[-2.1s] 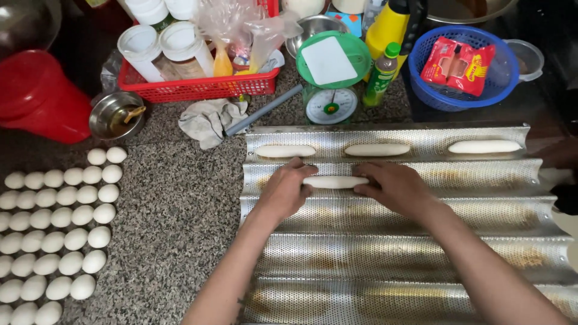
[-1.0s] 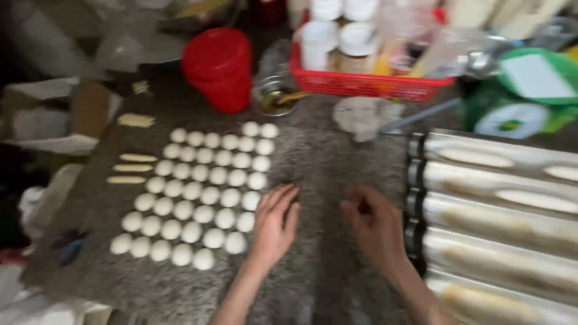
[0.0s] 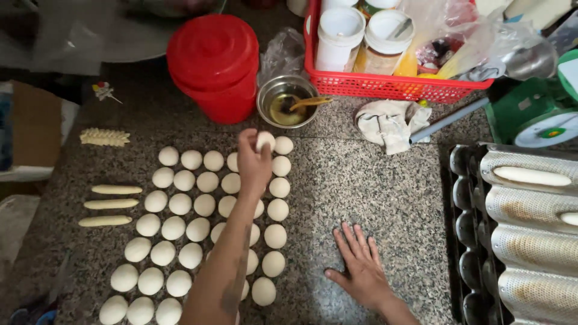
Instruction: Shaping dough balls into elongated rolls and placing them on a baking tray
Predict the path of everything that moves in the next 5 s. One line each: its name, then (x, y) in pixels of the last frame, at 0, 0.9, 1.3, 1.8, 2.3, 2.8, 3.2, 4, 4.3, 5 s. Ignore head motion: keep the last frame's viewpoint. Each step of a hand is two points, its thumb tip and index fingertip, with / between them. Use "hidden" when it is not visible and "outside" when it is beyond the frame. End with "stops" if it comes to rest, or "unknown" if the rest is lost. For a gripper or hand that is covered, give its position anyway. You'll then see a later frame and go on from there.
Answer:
white dough piece: (265, 141) (341, 279) (380, 287) (356, 286) (383, 279) (345, 264) (347, 270) (346, 261) (345, 262) (346, 266)
left hand: (269, 145)/(260, 139) (331, 269)/(338, 270) (371, 287)/(365, 277) (335, 269)/(354, 287) (379, 287)/(380, 274) (359, 306)/(356, 277) (340, 291)/(344, 272) (348, 282)/(345, 262) (348, 296)/(347, 270) (346, 298)/(346, 275)
right hand: (326, 270)/(336, 230) (342, 287)/(343, 281) (395, 270)/(372, 296) (349, 280)/(349, 297) (409, 255)/(382, 243) (362, 279)/(358, 270) (361, 296)/(357, 275) (353, 288)/(349, 270) (352, 295)/(347, 275) (352, 300)/(347, 278)

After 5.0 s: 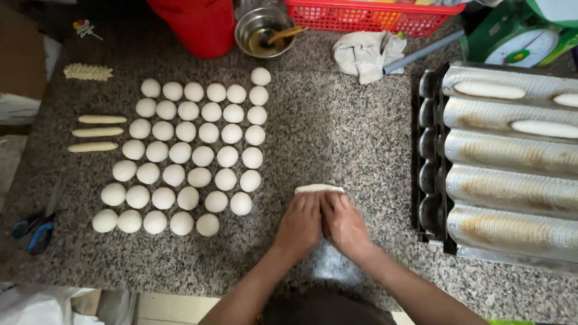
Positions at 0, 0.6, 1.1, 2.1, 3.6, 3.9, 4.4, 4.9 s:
white dough piece: (320, 189) (319, 193) (319, 197) (319, 196) hidden (319, 249) (316, 236) (318, 203)
left hand: (318, 215)/(319, 196) (319, 217)/(318, 198) (318, 225)/(318, 203) (321, 222)/(320, 200) (319, 188)/(310, 173) (323, 281)/(312, 246) (319, 238)/(319, 210) (332, 177)/(325, 153)
right hand: (324, 219)/(320, 200) (323, 223)/(320, 202) (322, 226)/(319, 209) (324, 226)/(323, 207) (317, 193)/(316, 172) (312, 276)/(312, 246) (315, 243)/(320, 211) (324, 176)/(337, 155)

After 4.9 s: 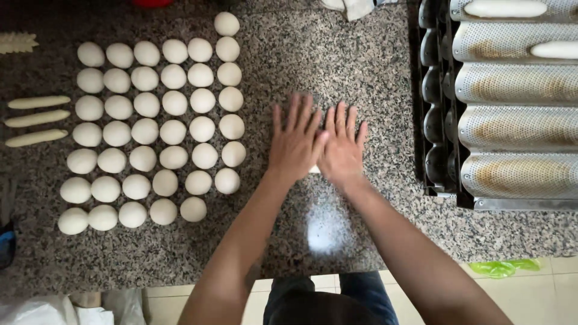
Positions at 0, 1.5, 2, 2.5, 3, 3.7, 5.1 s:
white dough piece: (314, 169) (331, 205) (335, 222) outside outside outside hidden
left hand: (328, 138)/(317, 111) (332, 201)/(322, 170) (314, 220)/(320, 207) (508, 197)/(519, 161) outside outside (266, 92)/(259, 79)
right hand: (318, 138)/(330, 112) (328, 200)/(338, 166) (338, 223)/(339, 209) (541, 189)/(522, 171) outside outside (336, 111)/(323, 104)

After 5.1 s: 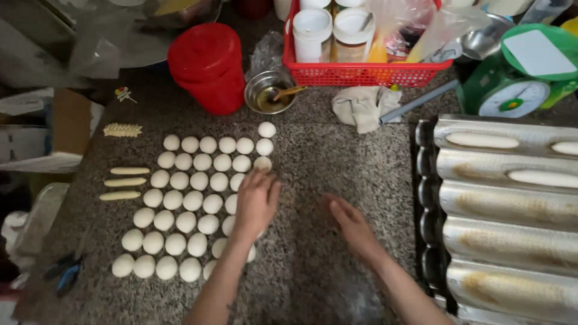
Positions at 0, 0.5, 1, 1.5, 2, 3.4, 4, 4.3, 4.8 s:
white dough piece: (266, 130) (270, 132) (328, 196) (323, 225) (363, 224) (327, 225) (325, 228) hidden hidden
left hand: (279, 183)/(277, 173) (266, 130)/(259, 135) (323, 188)/(328, 181) (312, 207)/(319, 222) (352, 226)/(353, 227) (336, 242)/(337, 235) (315, 246)/(320, 232) (324, 238)/(326, 218) (323, 240)/(326, 219)
right hand: (331, 206)/(325, 197) (315, 239)/(327, 208) (336, 203)/(336, 195) (323, 225)/(328, 225) (377, 208)/(365, 234) (374, 213)/(378, 218) (335, 251)/(336, 236) (332, 240)/(328, 225) (334, 246)/(330, 228)

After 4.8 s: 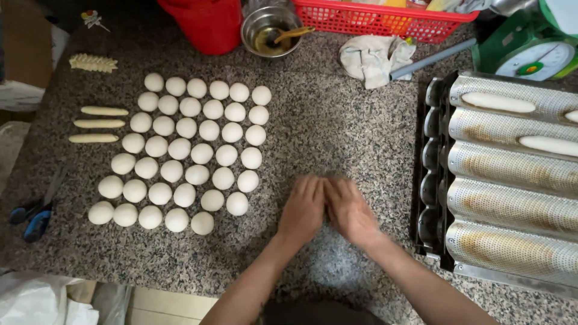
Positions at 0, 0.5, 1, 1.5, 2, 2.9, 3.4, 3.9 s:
left hand: (320, 198)/(324, 178) (323, 204)/(323, 188) (323, 209)/(322, 192) (324, 211)/(322, 196) (325, 218)/(323, 197) (324, 219)/(324, 198) (324, 217)/(323, 197) (324, 228)/(323, 203)
right hand: (329, 205)/(326, 188) (328, 210)/(326, 197) (327, 215)/(324, 197) (329, 219)/(325, 199) (328, 222)/(324, 202) stops

